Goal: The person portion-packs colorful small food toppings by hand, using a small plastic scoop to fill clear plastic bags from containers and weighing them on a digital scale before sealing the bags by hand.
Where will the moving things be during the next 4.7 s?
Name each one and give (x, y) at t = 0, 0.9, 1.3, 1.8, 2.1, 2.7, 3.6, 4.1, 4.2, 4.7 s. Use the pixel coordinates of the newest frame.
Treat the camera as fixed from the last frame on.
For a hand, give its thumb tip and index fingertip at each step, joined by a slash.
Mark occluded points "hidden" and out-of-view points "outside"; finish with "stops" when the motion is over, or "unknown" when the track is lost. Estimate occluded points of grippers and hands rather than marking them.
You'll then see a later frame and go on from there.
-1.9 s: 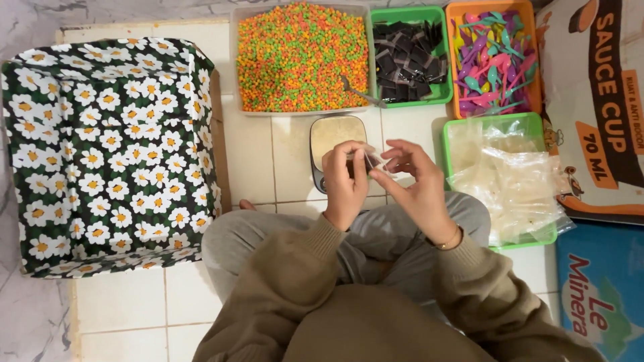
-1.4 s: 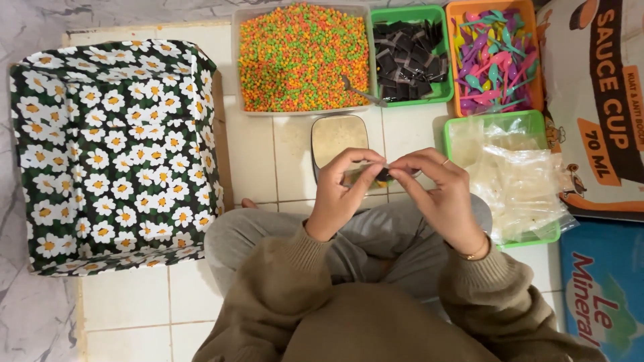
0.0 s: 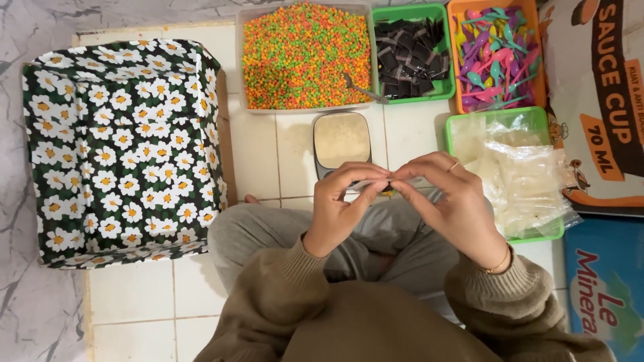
clear plastic zip bag: (380, 187) (379, 191) (380, 194) (381, 195) (368, 189) (381, 190) (372, 186) (321, 167) (239, 137) (69, 100)
left hand: (384, 182)/(385, 173) (388, 187)/(384, 171) (388, 192)/(387, 176) (392, 195)/(393, 184) (394, 193)/(389, 172) (387, 184)/(385, 176) (371, 174)/(373, 169) (306, 159)/(307, 152) (212, 133)/(218, 128) (47, 109)/(42, 100)
right hand: (396, 183)/(396, 177) (401, 188)/(405, 175) (396, 192)/(398, 186) (381, 203)/(380, 203) (390, 196)/(384, 193) (393, 184)/(396, 179) (387, 183)/(393, 168) (355, 169)/(355, 148) (358, 172)/(355, 148) (354, 184)/(350, 167)

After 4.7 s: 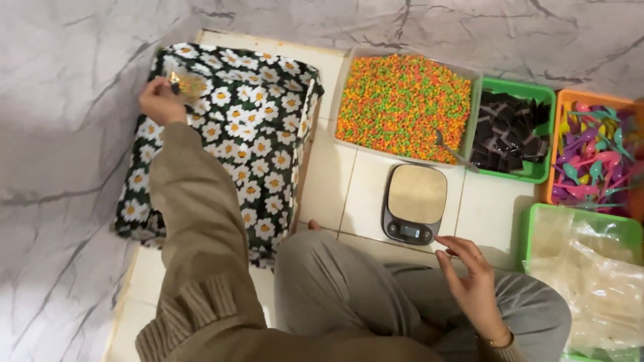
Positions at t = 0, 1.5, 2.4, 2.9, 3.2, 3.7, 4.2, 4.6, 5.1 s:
clear plastic zip bag: (187, 85) (194, 71) stops
clear plastic zip bag: hidden hidden (603, 266) (549, 270) (559, 279) (563, 282) (568, 272) (548, 271) (556, 272)
left hand: (165, 87)/(165, 79) (337, 181)/(337, 171) (506, 283)/(503, 256) (512, 261)/(517, 253) (525, 270)/(529, 258) (530, 284)/(540, 273) (535, 272)/(561, 259) (504, 308)/(571, 250) (524, 286)/(580, 254)
right hand: (437, 258)/(438, 239) (561, 255)/(559, 246) (643, 272)/outside (599, 274)/(603, 271) (598, 276)/(601, 273) (527, 301)/(563, 279) (562, 280)/(565, 279) (538, 278)/(534, 264) (562, 276)/(554, 267)

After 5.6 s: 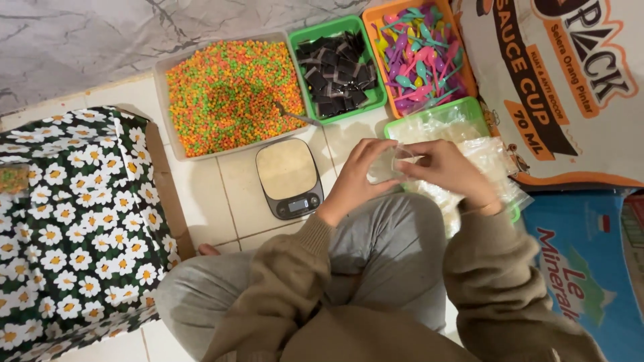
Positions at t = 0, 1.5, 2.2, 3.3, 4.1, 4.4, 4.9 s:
clear plastic zip bag: (388, 164) (390, 133) (398, 144) (381, 155) (250, 121) (237, 113) (226, 101)
small pink plastic spoon: hidden (428, 111) (400, 138) hidden hidden hidden hidden
left hand: (400, 184)/(399, 141) (403, 140)/(389, 106) (416, 156)/(408, 116) (399, 167)/(385, 130) (276, 133)/(238, 99) (258, 121)/(225, 92) (250, 108)/(213, 81)
right hand: (405, 169)/(397, 154) (450, 109)/(461, 100) (414, 140)/(409, 140) (401, 152)/(388, 145) (323, 115)/(322, 103) (314, 124)/(317, 121) (300, 106)/(297, 112)

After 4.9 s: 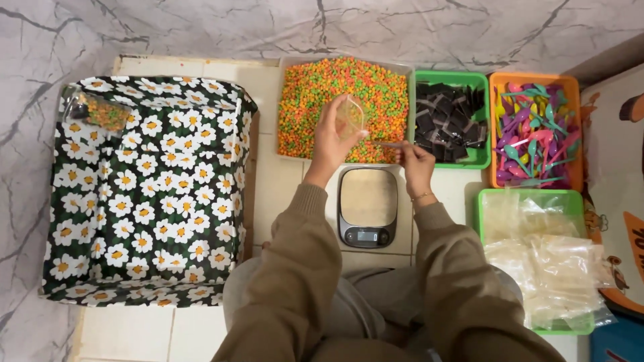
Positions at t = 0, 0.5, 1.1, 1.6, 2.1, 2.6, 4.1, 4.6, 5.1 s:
metal spoon: (387, 145) (417, 120) (402, 102) (401, 98) (397, 141) (403, 122) (399, 130) (408, 114) (407, 95)
right hand: (404, 141)/(398, 146) (450, 118)/(443, 124) (445, 91)/(435, 95) (441, 93)/(429, 98) (419, 133)/(414, 139) (442, 113)/(436, 123) (423, 123)/(416, 134) (449, 111)/(442, 117) (455, 79)/(443, 89)

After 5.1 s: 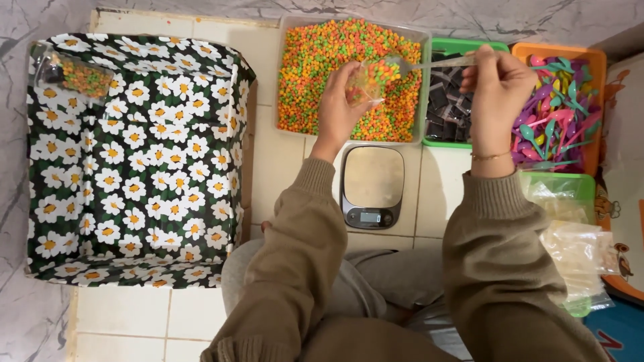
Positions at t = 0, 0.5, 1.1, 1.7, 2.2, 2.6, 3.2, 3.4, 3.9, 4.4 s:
clear plastic zip bag: (363, 85) (362, 84) (363, 85) (364, 87) (361, 85) (358, 82) (420, 94) (434, 117) (403, 163) (383, 176)
small pink plastic spoon: hidden hidden hidden hidden hidden hidden (423, 92) (437, 109) (406, 160) hidden
metal spoon: (427, 65) (412, 70) (406, 110) (441, 65) (414, 62) (405, 106) (414, 113) (418, 116) (430, 124) (430, 124)
left hand: (373, 106)/(357, 65) (376, 103)/(357, 63) (375, 105)/(357, 65) (370, 103)/(359, 67) (376, 102)/(358, 65) (380, 99)/(353, 56) (432, 115)/(403, 49) (408, 101)/(416, 86) (385, 139)/(393, 125) (339, 163)/(334, 158)
right hand: (485, 47)/(468, 59) (444, 75)/(437, 71) (438, 103)/(428, 107) (507, 54)/(491, 71) (463, 64)/(451, 66) (443, 99)/(438, 100) (470, 81)/(477, 73) (486, 94)/(496, 84) (447, 161)/(449, 159) (419, 177)/(419, 176)

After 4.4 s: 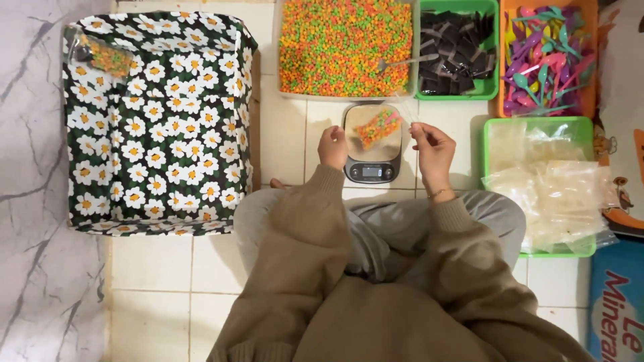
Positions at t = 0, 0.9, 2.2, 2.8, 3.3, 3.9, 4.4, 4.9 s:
clear plastic zip bag: (379, 127) (379, 127) (381, 137) (450, 152) (466, 135) (446, 115) (445, 124) (457, 162)
small black sachet: hidden hidden hidden hidden hidden hidden (494, 97) (460, 157)
left hand: (341, 128)/(336, 126) (330, 135)/(325, 132) (372, 139)/(354, 126) (460, 162)/(450, 114) (478, 155)/(459, 104) (459, 141)/(439, 93) (466, 143)/(445, 96) (480, 167)/(467, 120)
right hand: (414, 125)/(414, 125) (413, 137)/(420, 139) (405, 133)/(406, 131) (469, 157)/(460, 152) (501, 79)/(500, 73) (475, 58)/(479, 50) (503, 84)/(509, 79) (472, 154)/(476, 151)

